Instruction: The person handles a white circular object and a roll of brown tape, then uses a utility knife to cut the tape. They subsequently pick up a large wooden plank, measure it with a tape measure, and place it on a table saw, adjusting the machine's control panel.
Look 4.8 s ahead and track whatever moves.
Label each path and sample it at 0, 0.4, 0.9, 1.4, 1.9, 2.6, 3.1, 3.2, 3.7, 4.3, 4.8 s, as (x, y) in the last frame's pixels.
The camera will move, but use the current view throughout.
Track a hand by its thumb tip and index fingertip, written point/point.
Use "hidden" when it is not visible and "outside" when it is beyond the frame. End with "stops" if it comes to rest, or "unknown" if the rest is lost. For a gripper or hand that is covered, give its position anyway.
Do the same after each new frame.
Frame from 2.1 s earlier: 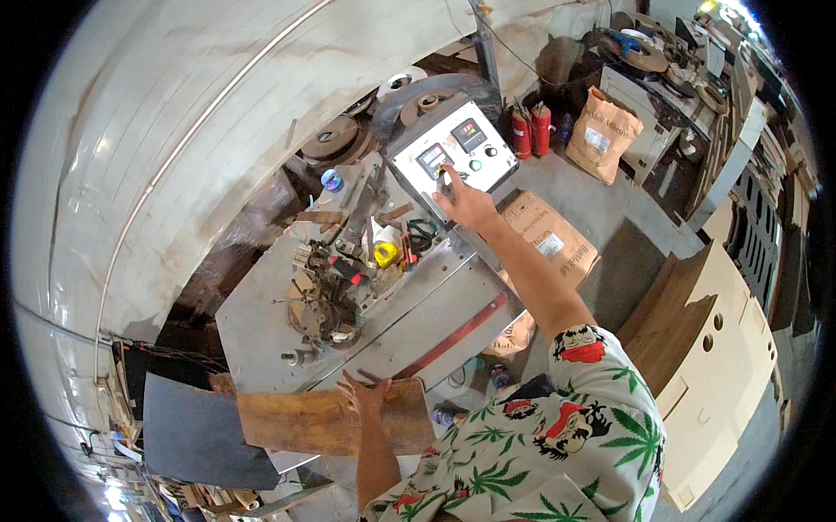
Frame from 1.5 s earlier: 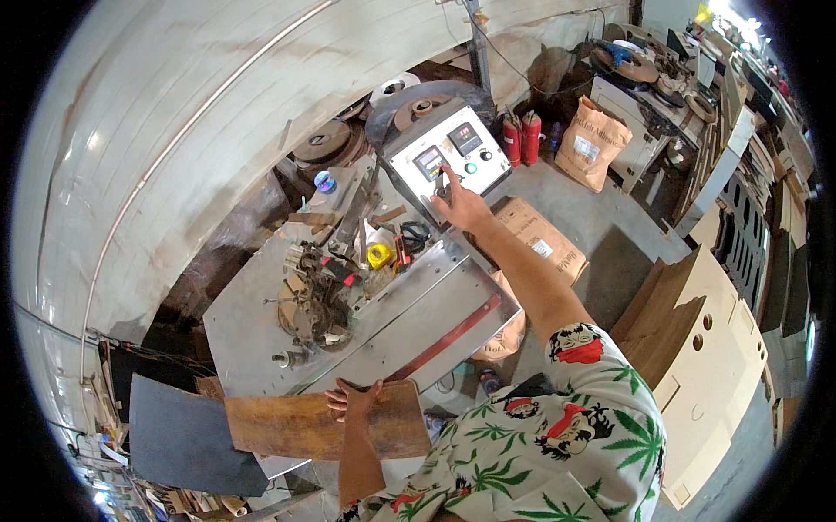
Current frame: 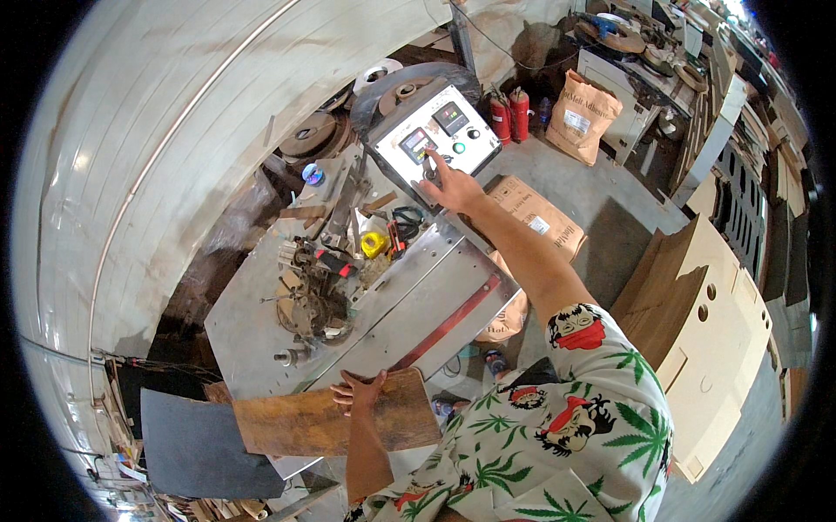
left hand: (386, 372)/(339, 374) (386, 372)/(340, 373) (387, 372)/(339, 374) (386, 373)/(340, 374) (386, 373)/(341, 373) (387, 372)/(341, 373) (386, 373)/(340, 373) (386, 373)/(340, 373) (387, 372)/(341, 372) (352, 409)/(311, 412) (302, 429)/(279, 433)
right hand: (424, 182)/(435, 150) (424, 182)/(438, 147) (424, 181)/(437, 148) (423, 182)/(436, 147) (424, 182)/(435, 148) (427, 181)/(436, 147) (426, 183)/(433, 150) (427, 186)/(431, 152) (433, 191)/(437, 160) (463, 381)/(463, 368) (450, 398)/(455, 393)

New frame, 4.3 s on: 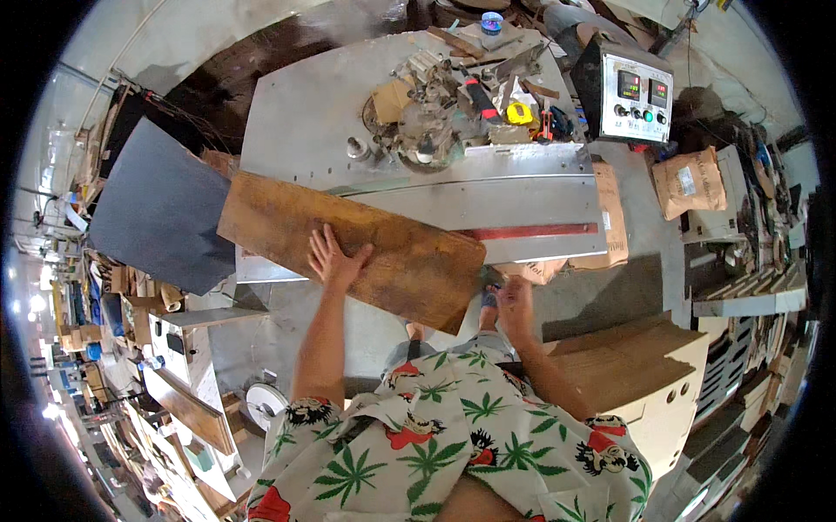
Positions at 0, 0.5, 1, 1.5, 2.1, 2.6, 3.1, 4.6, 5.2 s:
brown wooden plank: (350, 248) (353, 235) (361, 218) (355, 230) (353, 241) (350, 230) (359, 231) (522, 244) (524, 238)
left hand: (373, 246)/(325, 223) (298, 236)/(267, 227) (261, 225)/(239, 226) (259, 233)/(240, 231) (261, 235)/(247, 228) (262, 233)/(248, 224) (249, 221)/(237, 216) (412, 233)/(378, 225) (411, 229)/(378, 225)
right hand: (503, 290)/(510, 278) (482, 297)/(484, 296) (531, 286)/(530, 283) (546, 298)/(551, 292) (520, 332)/(529, 335) (507, 287)/(528, 289) (509, 296)/(513, 310) (598, 285)/(589, 280) (601, 276)/(593, 270)

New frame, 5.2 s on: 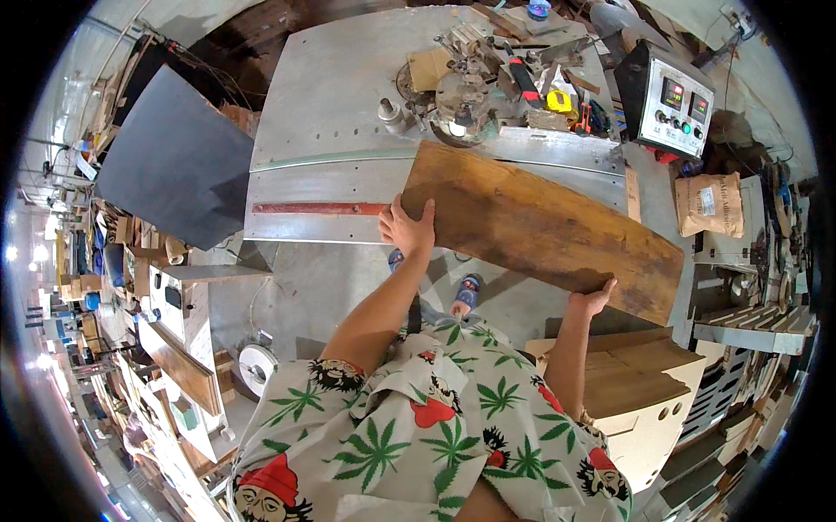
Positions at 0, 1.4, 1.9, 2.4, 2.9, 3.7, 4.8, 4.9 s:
brown wooden plank: (546, 228) (499, 216) (467, 212) (447, 205) (444, 204) (418, 196) (383, 185) (378, 184)
left hand: (431, 204)/(397, 197) (381, 188)/(356, 189) (356, 180)/(331, 176) (413, 202)/(393, 190) (378, 186)/(369, 182) (343, 177)/(334, 173) (299, 162)/(290, 159) (304, 167)/(293, 164)
right hand: (617, 278)/(609, 271) (584, 271)/(576, 264) (560, 286)/(553, 278) (534, 274)/(524, 268) (560, 309)/(573, 273) (525, 296)/(539, 263) (467, 279)/(482, 244) (461, 274)/(475, 239)

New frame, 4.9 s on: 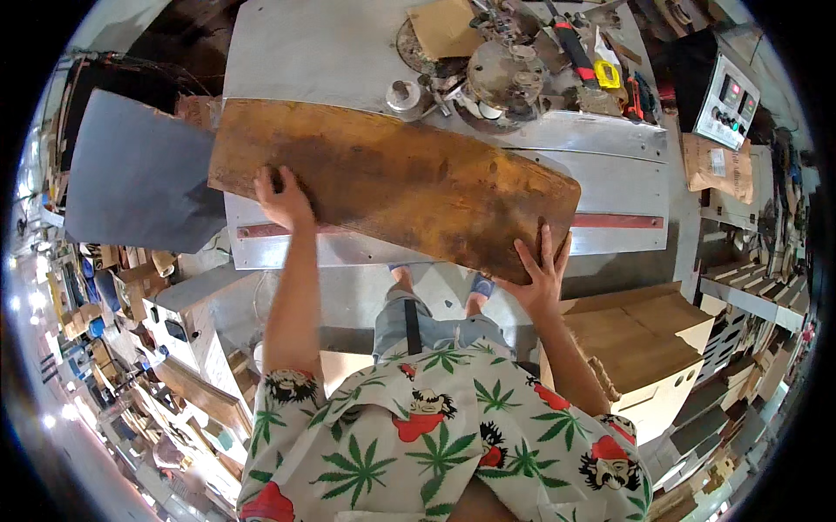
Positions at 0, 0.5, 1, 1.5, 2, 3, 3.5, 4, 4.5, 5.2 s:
brown wooden plank: (392, 181) (373, 176) (368, 175) (346, 183) (342, 190) (311, 202) (297, 190) (326, 187) (325, 178) (299, 160)
left hand: (291, 168)/(275, 165) (432, 195)/(405, 187) (403, 188)/(376, 181) (219, 175)/(204, 174) (179, 199)/(177, 205) (177, 237)/(166, 233) (186, 234)/(175, 225) (189, 239)/(182, 236) (187, 240)/(179, 241) (193, 253)/(193, 253)
right hand: (500, 279)/(518, 243) (484, 268)/(509, 223) (470, 260)/(493, 214) (449, 260)/(467, 210) (434, 259)/(446, 205) (396, 252)/(399, 201) (394, 226)/(396, 179) (518, 23)/(525, 22) (539, 34)/(552, 34) (382, 23)/(380, 5)

